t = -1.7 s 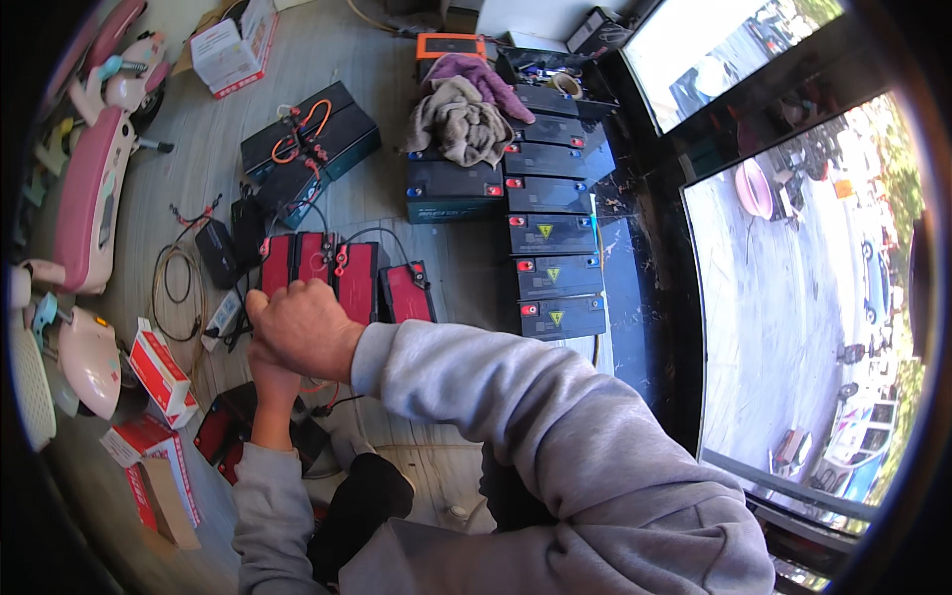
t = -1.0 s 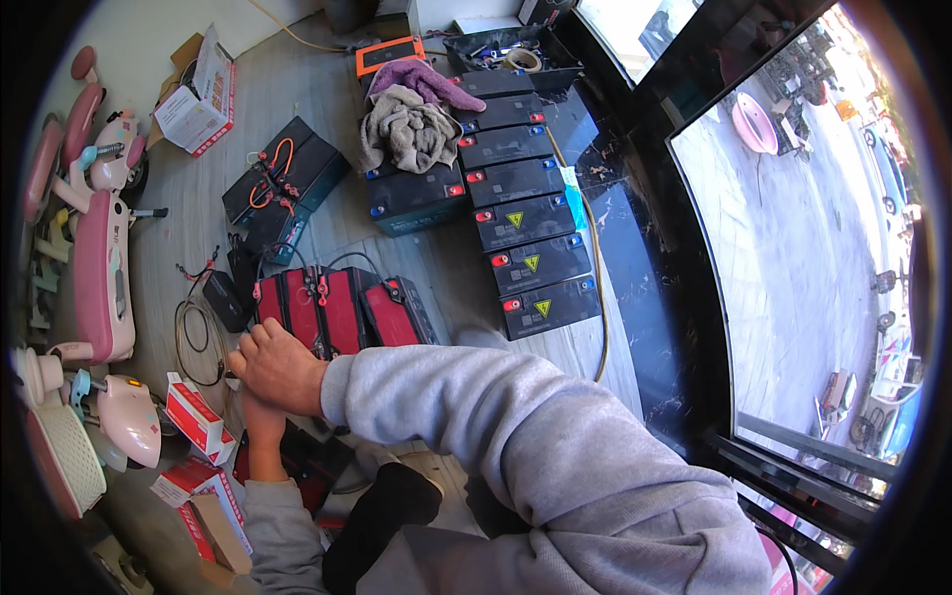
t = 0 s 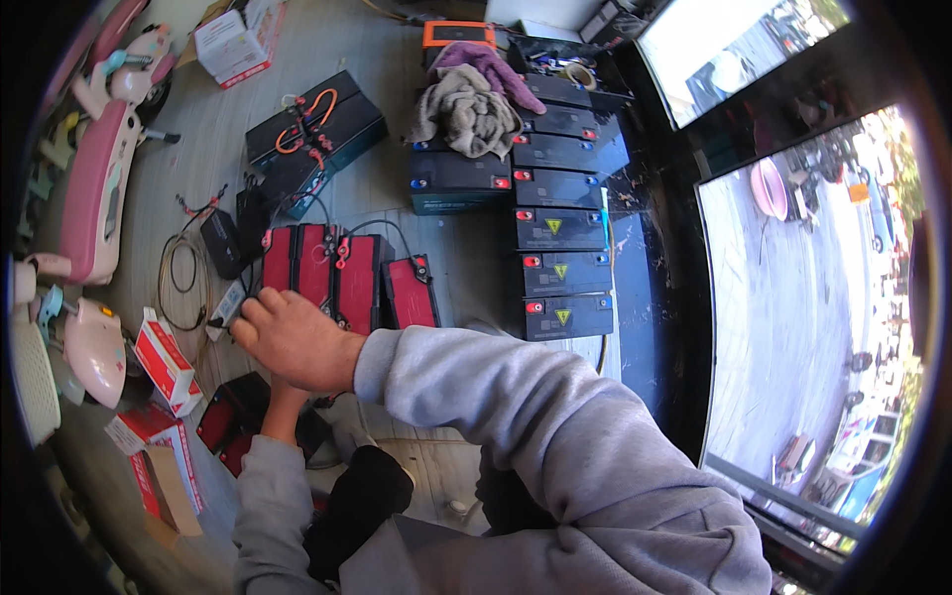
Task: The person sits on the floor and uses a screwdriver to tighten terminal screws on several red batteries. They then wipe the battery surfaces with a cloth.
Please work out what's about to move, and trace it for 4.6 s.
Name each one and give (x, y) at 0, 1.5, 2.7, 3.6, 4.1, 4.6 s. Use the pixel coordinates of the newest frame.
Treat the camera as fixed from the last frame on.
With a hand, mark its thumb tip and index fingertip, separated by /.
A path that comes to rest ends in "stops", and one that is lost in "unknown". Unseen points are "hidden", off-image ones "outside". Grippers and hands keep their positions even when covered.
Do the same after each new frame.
screwdriver with brown handle: hidden (283, 328) (270, 312) (291, 304) (321, 308) (295, 333)
grey-beige cloth: (466, 113) (448, 111) (455, 47) stops
purple cloth: (491, 71) (463, 62) (493, 19) (463, 1) stops
short red jumper wire: hidden (340, 362) (340, 362) (340, 362) (340, 362) (363, 349)
left hand: (320, 337)/(305, 315) (305, 331)/(288, 310) (286, 321)/(280, 308) (313, 310)/(299, 301) (325, 316)/(315, 314) (348, 332)/(349, 337)
right hand: (265, 348)/(248, 331) (447, 123)/(479, 54) (490, 93)/(492, 64) (458, 330)/(460, 295) (289, 311)/(294, 286) (272, 316)/(283, 290)

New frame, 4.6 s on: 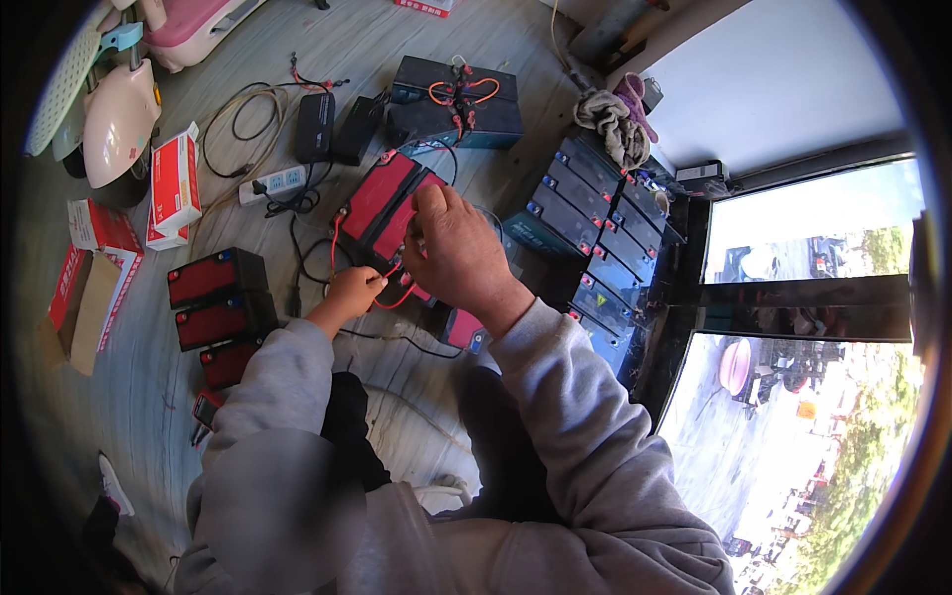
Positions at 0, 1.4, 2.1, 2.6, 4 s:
screwdriver with brown handle: (409, 253) (431, 229) (429, 229) (497, 195) (478, 192)
short red jumper wire: (393, 303) (398, 305) (401, 307) (356, 308) (359, 310)
left hand: (386, 281)/(379, 286) (399, 255)/(391, 250) (408, 255)/(404, 249) (369, 234)/(375, 244) (361, 234)/(367, 243)
right hand: (398, 224)/(426, 212) (435, 237)/(448, 215) (437, 240)/(435, 210) (504, 186)/(519, 171) (475, 172)/(493, 173)

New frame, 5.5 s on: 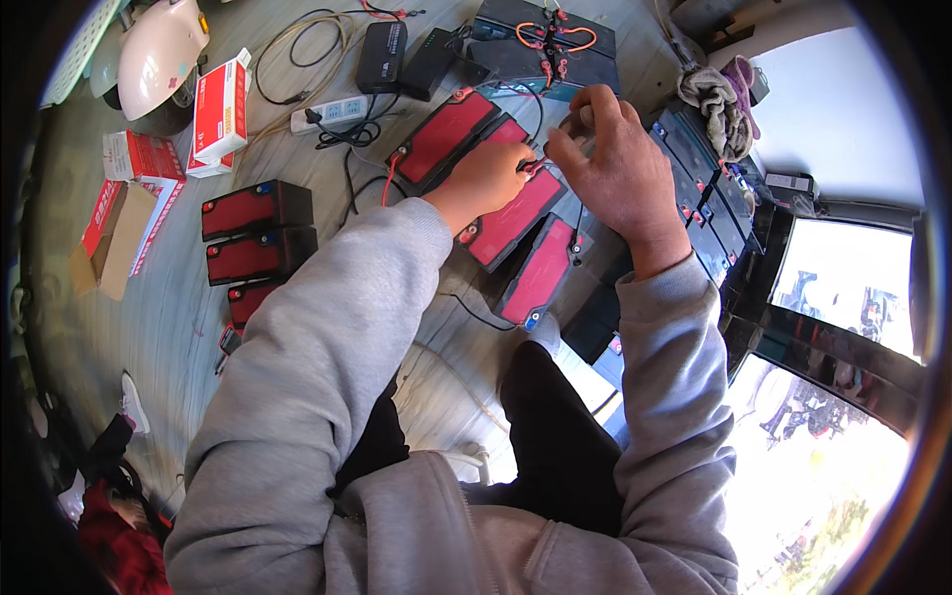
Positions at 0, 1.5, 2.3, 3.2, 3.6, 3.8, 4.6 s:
screwdriver with brown handle: (565, 137) (570, 157) (577, 150) (583, 148) (582, 150) (580, 150) (600, 145)
short black jumper wire: (579, 217) (579, 217) (579, 217) (579, 217) (579, 217) (578, 208) (576, 180)
right hand: (558, 133)/(584, 117) (577, 153)/(598, 143) (574, 144)/(595, 133) (580, 155)/(589, 125) (587, 150)/(602, 130) (572, 145)/(589, 121) (607, 152)/(613, 124)

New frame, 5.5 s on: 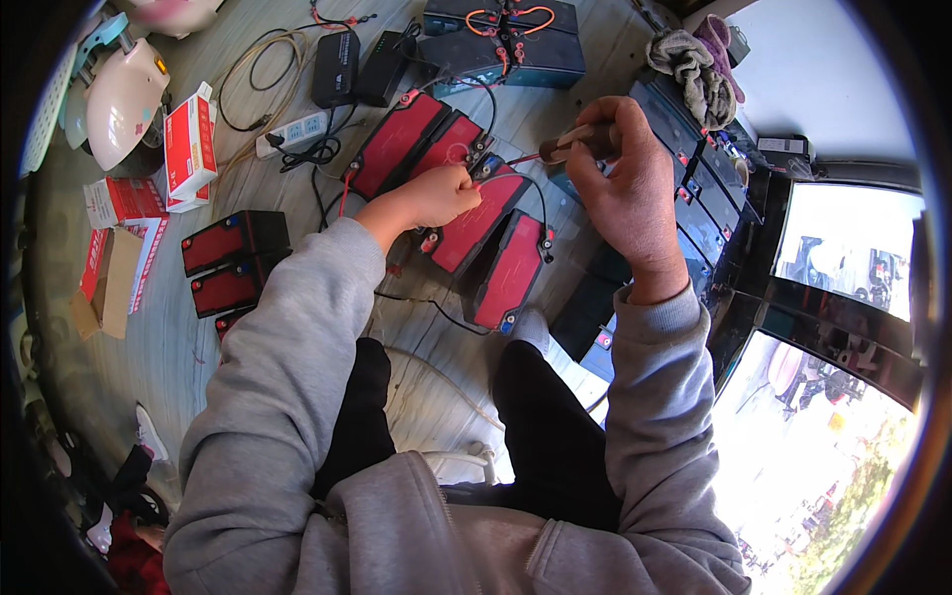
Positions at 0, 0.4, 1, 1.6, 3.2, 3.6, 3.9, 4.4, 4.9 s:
screwdriver with brown handle: (568, 146) (565, 147) (531, 132) (506, 124) (495, 114) (503, 110) (493, 104) (502, 113) (501, 116)
left hand: (475, 198)/(462, 202) (484, 211)/(478, 217) (448, 170)/(456, 190) (338, 182)/(355, 179) (306, 192)/(318, 187) (308, 193)/(319, 189) (310, 193)/(321, 190) (328, 196)/(340, 193) (335, 194)/(348, 191)
right hand: (579, 147)/(585, 121) (577, 147)/(584, 121) (534, 138)/(552, 111) (499, 106)/(536, 106) (502, 95)/(519, 85) (512, 93)/(526, 82) (483, 85)/(502, 74) (506, 96)/(530, 86) (498, 95)/(527, 85)

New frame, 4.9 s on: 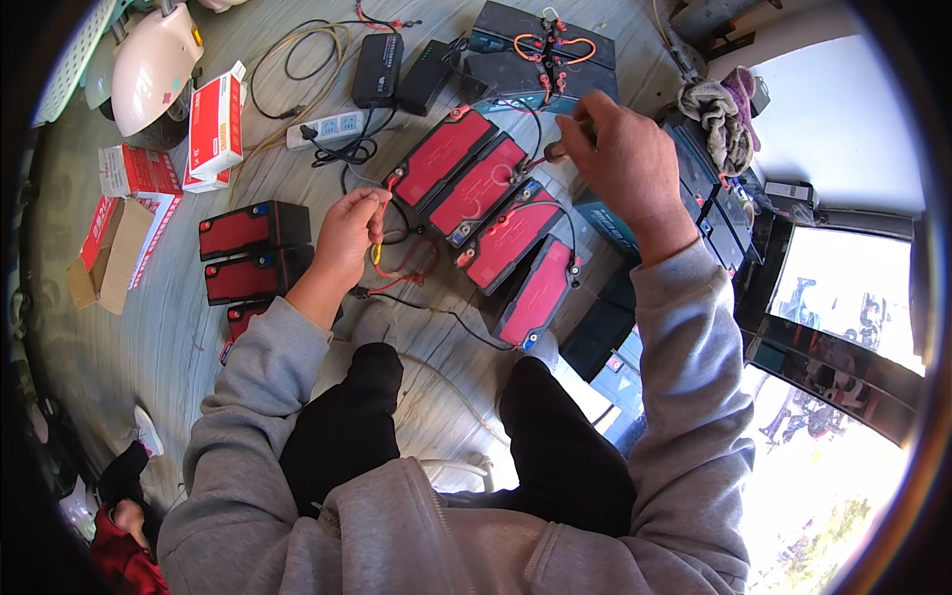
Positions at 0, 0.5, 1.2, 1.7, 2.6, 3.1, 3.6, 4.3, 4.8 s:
screwdriver with brown handle: (559, 149) (559, 144) (570, 150) (571, 149) (568, 154) (569, 146) (611, 138) (618, 143) (626, 142)
left hand: (375, 197)/(388, 197) (397, 206)/(409, 208) (422, 206)/(432, 209) (524, 181)/(516, 166) (524, 176)/(515, 169) (523, 175)/(517, 167) (521, 175)/(516, 172) stops
right hand: (561, 130)/(586, 124) (557, 118)/(576, 112) (562, 136)/(590, 132) (568, 141)/(587, 128) (575, 147)/(593, 127) (575, 154)/(583, 126) (628, 143)/(632, 114) (642, 145)/(653, 122) (650, 146)/(663, 123)

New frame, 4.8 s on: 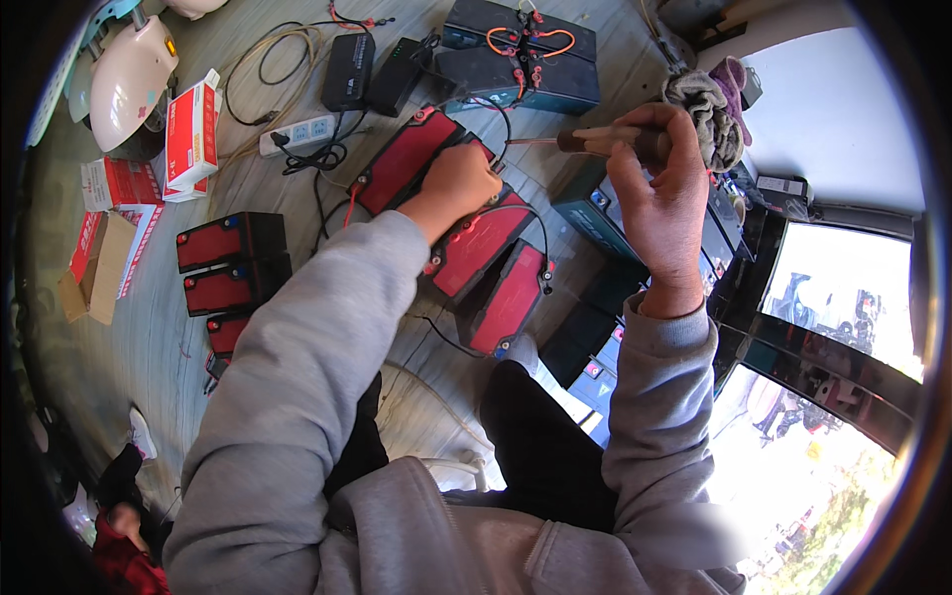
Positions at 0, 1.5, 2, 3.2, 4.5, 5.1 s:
screwdriver with brown handle: (592, 141) (362, 156) (350, 143) (351, 149) (345, 152) (345, 154)
left hand: (489, 175)/(480, 176) (381, 187)/(378, 176) (384, 189)/(380, 177) (385, 189)/(380, 174) (378, 183)/(382, 177) (378, 184)/(382, 177)
right hand: (620, 145)/(634, 119) (367, 156)/(375, 127) (334, 132)/(369, 124) (359, 146)/(366, 119) (357, 143)/(361, 121) (357, 146)/(358, 125)

